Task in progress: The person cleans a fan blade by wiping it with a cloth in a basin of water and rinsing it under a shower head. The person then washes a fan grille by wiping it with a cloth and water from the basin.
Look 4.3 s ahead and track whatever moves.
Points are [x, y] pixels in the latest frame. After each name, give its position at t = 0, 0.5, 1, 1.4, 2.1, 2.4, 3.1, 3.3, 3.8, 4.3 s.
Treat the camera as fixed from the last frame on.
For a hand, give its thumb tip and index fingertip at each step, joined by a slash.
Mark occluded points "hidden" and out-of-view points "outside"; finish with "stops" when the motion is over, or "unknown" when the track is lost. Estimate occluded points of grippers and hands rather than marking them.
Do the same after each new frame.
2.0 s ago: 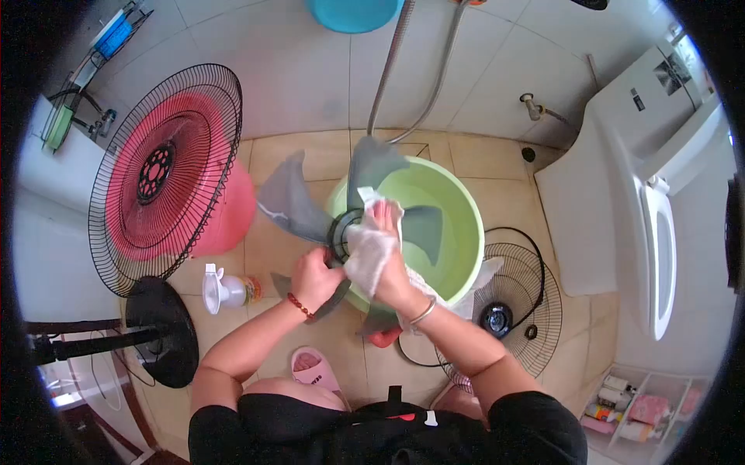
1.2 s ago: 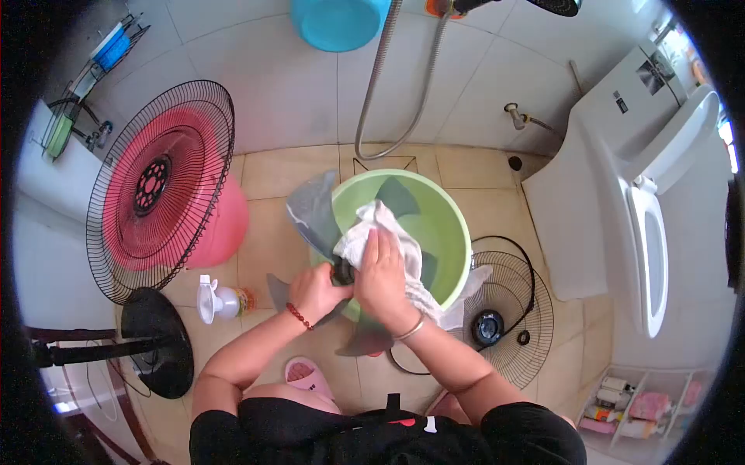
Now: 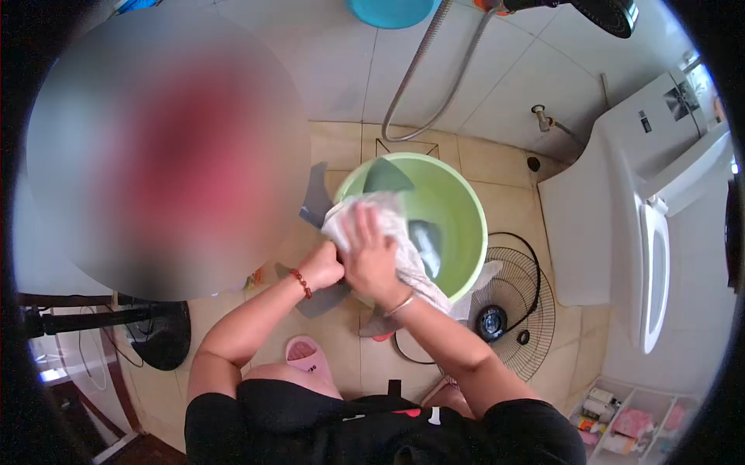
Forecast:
gray five-blade fan propeller: [349, 250] [355, 252] [356, 219] [344, 224] [318, 207] [317, 213] [329, 273] [325, 236] [338, 240] [351, 252]
white cleaning cloth: [390, 238] [393, 240] [405, 265] [387, 254] [417, 274] [411, 261] [413, 242] [416, 241] [414, 229] [394, 225]
left hand: [351, 269]/[348, 253] [352, 265]/[344, 263] [351, 247]/[352, 234] [342, 255]/[340, 245] [330, 235]/[329, 229] [331, 242]/[325, 231] [304, 234]/[283, 218] [326, 267]/[298, 216] [338, 243]/[317, 221] [354, 257]/[320, 232]
right hand: [347, 250]/[350, 218] [360, 264]/[357, 234] [372, 282]/[379, 270] [382, 268]/[386, 258] [406, 233]/[402, 228] [415, 218]/[401, 218] [417, 209]/[411, 227] [424, 209]/[413, 222] [435, 220]/[415, 212] [389, 233]/[381, 227]

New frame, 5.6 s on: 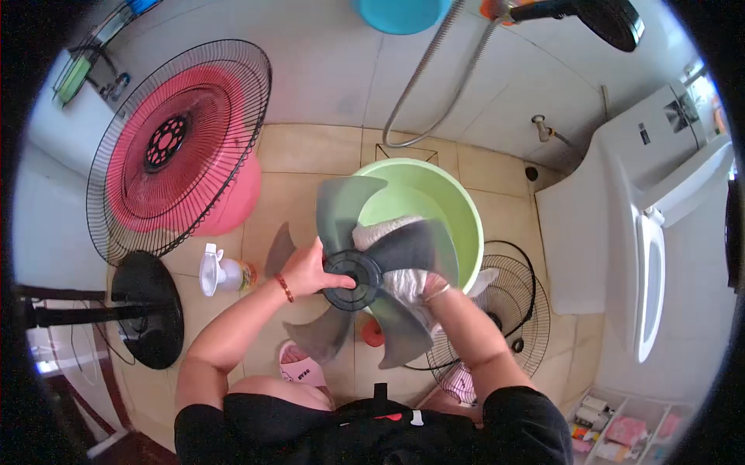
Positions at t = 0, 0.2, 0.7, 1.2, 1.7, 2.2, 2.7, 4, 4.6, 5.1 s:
gray five-blade fan propeller: [350, 280] [330, 287] [317, 289] [350, 248] [343, 253] [339, 248] [327, 210] [336, 230] [331, 240] [356, 251]
white cleaning cloth: [396, 256] [436, 251] [461, 263] [406, 244] [371, 259] [387, 266] [418, 252] [450, 234] [417, 249] [403, 243]
left hand: [350, 283]/[329, 239] [333, 289]/[328, 246] [319, 283]/[320, 243] [356, 251]/[337, 240] [341, 245]/[328, 239] [334, 239]/[321, 233] [313, 208]/[319, 214] [326, 234]/[322, 228] [322, 236]/[323, 233] [347, 237]/[348, 241]
right hand: [424, 221]/[397, 220] [404, 251]/[393, 242] [508, 220]/[502, 226] [365, 236]/[383, 205] [371, 252]/[384, 253] [389, 262]/[388, 252] [437, 233]/[416, 226] [464, 208]/[452, 200] [427, 220]/[422, 235] [383, 254]/[368, 242]

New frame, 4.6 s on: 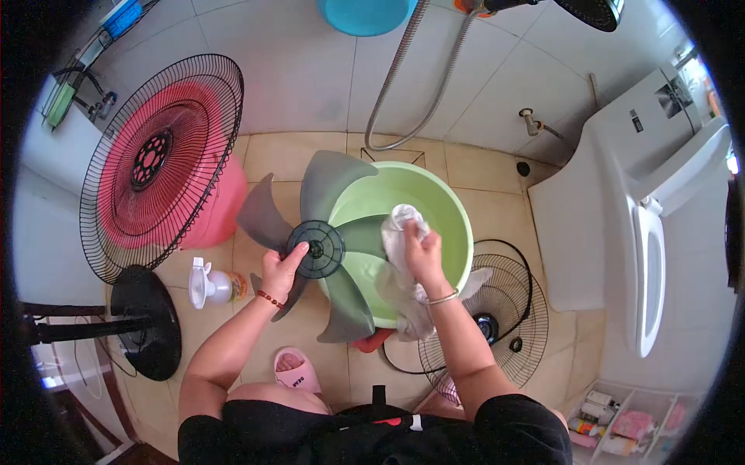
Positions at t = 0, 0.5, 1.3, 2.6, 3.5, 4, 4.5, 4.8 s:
gray five-blade fan propeller: [314, 249] [339, 259] [310, 219] [338, 205] [322, 282] [330, 286] [312, 284] [310, 284]
white cleaning cloth: [402, 253] [384, 249] [396, 271] [412, 288] [438, 271] [393, 241] [380, 222] [410, 314]
left hand: [304, 245]/[306, 242] [328, 245]/[331, 249] [293, 218]/[293, 216] [322, 271]/[321, 268] [326, 290]/[293, 278] [328, 285]/[296, 281] [306, 278]/[278, 287] [302, 280]/[277, 288]
right hand: [410, 224]/[406, 239] [364, 261]/[350, 250] [408, 238]/[388, 238] [427, 224]/[424, 231] [489, 215]/[476, 211] [349, 241]/[362, 247] [383, 222]/[371, 211] [358, 220]/[358, 216]

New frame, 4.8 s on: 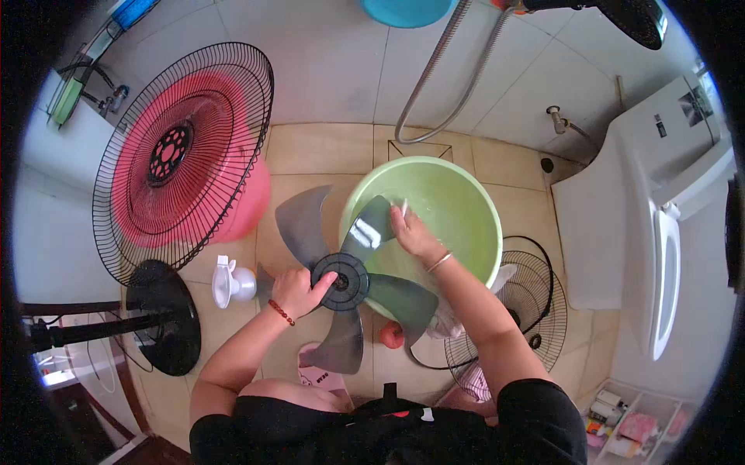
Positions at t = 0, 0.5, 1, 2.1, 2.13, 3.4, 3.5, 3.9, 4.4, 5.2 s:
gray five-blade fan propeller: [340, 281] [341, 276] [351, 266] [353, 279] [353, 280] [336, 289] [337, 281] [348, 260] [358, 254] [356, 245]
white cleaning cloth: [440, 312] [419, 248] [399, 243] [421, 242] [421, 243] [437, 281] [437, 289] [436, 286] [436, 315] [431, 272]
left hand: [333, 278]/[306, 285] [334, 272]/[309, 285] [344, 260]/[321, 274] [343, 276]/[318, 289] [343, 276]/[318, 289] [332, 282]/[300, 286] [333, 276]/[301, 279] [345, 254]/[316, 251] [354, 247]/[324, 246] [350, 235]/[319, 245]
right hand: [390, 216]/[389, 211] [441, 218]/[422, 216] [387, 256]/[381, 242] [435, 214]/[429, 215] [437, 215]/[431, 215] [437, 207]/[435, 211] [436, 215]/[439, 214] [429, 221]/[429, 221] [384, 203]/[386, 203] [365, 259]/[387, 226]

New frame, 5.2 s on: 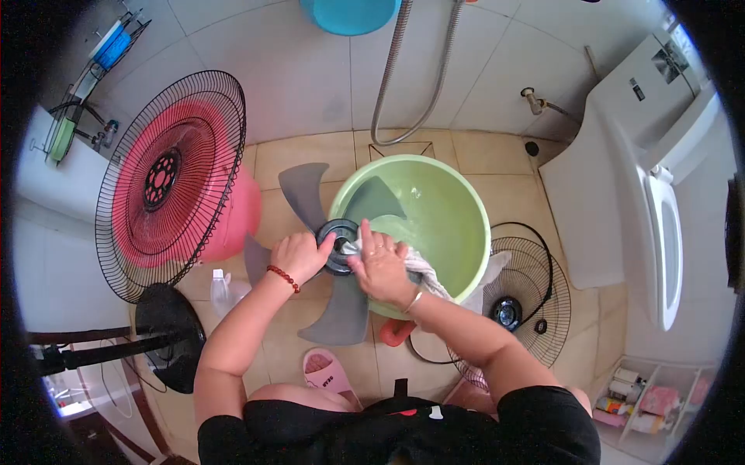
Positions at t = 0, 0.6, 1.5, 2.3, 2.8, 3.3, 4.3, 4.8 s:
gray five-blade fan propeller: [341, 246] [334, 219] [342, 226] [344, 165] [385, 226] [365, 217] stops
white cleaning cloth: [417, 265] [426, 294] [429, 292] [473, 293] [496, 288] [447, 296] [466, 289] [461, 287]
left hand: [334, 238]/[307, 251] [324, 214]/[299, 229] [338, 216]/[307, 222] [345, 195]/[344, 184] [396, 250]/[388, 239] [359, 249]/[350, 253] [357, 249]/[355, 242] [361, 236]/[359, 230]
right hand: [351, 259]/[369, 225] [407, 238]/[409, 228] [363, 232]/[368, 237] [441, 230]/[445, 215] [399, 223]/[397, 209] [425, 259]/[416, 236] [430, 254]/[426, 251] [426, 258]/[415, 245]

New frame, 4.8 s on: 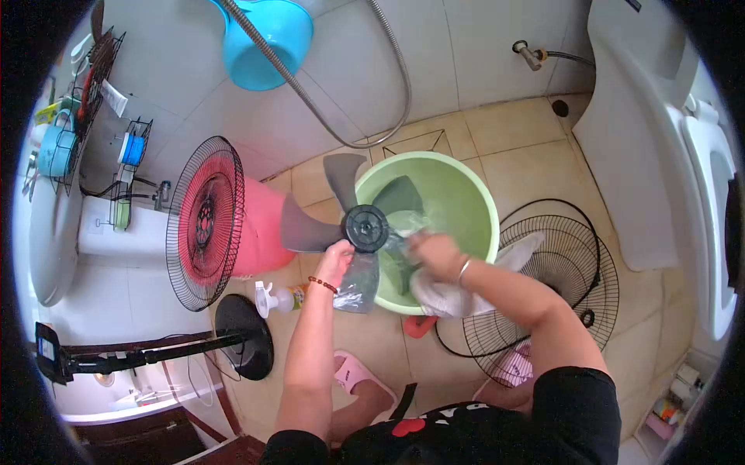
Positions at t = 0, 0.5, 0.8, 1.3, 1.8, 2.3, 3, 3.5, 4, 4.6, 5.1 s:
gray five-blade fan propeller: [364, 228] [373, 228] [373, 228] [385, 230] [397, 246] [358, 269] [377, 235] [378, 240] [378, 234] [373, 229] [369, 232]
white cleaning cloth: [438, 288] [400, 217] [391, 225] [454, 269] [454, 269] [454, 269] [430, 269] [447, 281] [435, 282] [441, 269] [448, 280]
left hand: [358, 243]/[362, 237] [369, 233]/[369, 235] [357, 225]/[361, 234] [372, 266]/[370, 245] [340, 256]/[344, 252] [344, 275]/[353, 278] [374, 233]/[374, 232] [376, 245]/[370, 224] [376, 241]/[375, 249] [371, 240]/[372, 239] [366, 239]/[368, 230]
right hand: [428, 256]/[417, 244] [386, 234]/[387, 219] [382, 250]/[380, 236] [464, 192]/[464, 194] [470, 189]/[463, 194] [408, 197]/[404, 206] [405, 214]/[404, 205] [431, 219]/[438, 207] [403, 250]/[399, 239] [424, 229]/[428, 224] [428, 227]/[434, 226]

